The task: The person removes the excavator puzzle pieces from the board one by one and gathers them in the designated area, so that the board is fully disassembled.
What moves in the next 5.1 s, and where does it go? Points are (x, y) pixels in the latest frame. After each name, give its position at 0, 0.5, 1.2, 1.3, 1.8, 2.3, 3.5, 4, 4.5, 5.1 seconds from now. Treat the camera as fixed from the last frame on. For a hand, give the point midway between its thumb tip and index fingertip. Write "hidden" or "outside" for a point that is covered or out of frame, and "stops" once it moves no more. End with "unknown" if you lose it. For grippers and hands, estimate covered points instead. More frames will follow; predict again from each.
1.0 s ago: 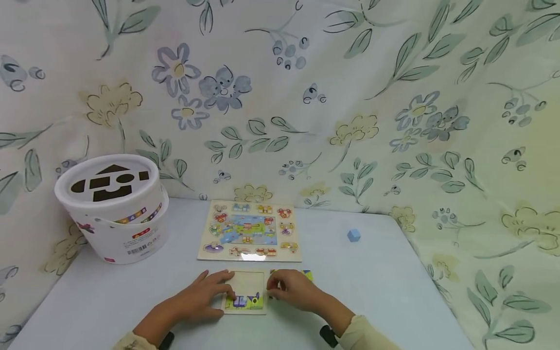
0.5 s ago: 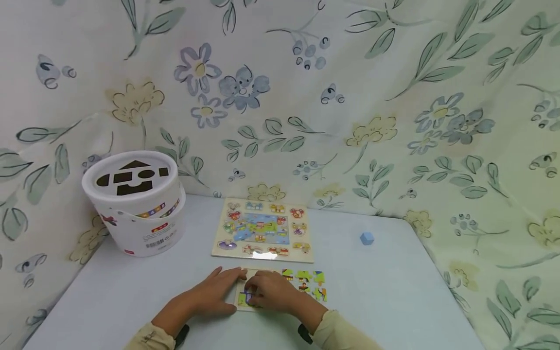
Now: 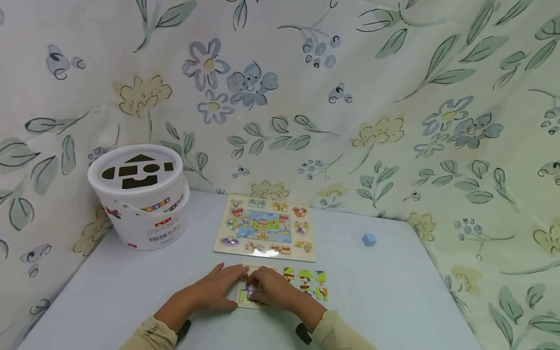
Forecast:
green and blue excavator puzzle piece: (244, 297) (245, 297) (254, 295) (266, 293) (290, 309) stops
blue and green excavator puzzle piece: (258, 298) (258, 298) (258, 298) (258, 298) (258, 298) (258, 298) (258, 297) (274, 292) (308, 309) (307, 311)
right hand: (246, 295) (249, 294) (251, 287) (262, 284) (291, 301) (288, 300) (261, 300) (278, 291) (310, 306) (294, 300)

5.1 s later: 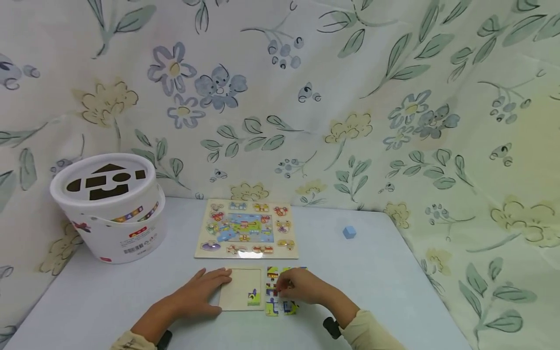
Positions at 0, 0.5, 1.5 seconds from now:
mostly green excavator puzzle piece: (254, 297) (254, 299) (305, 301)
right hand: (277, 297) (254, 297) (305, 294)

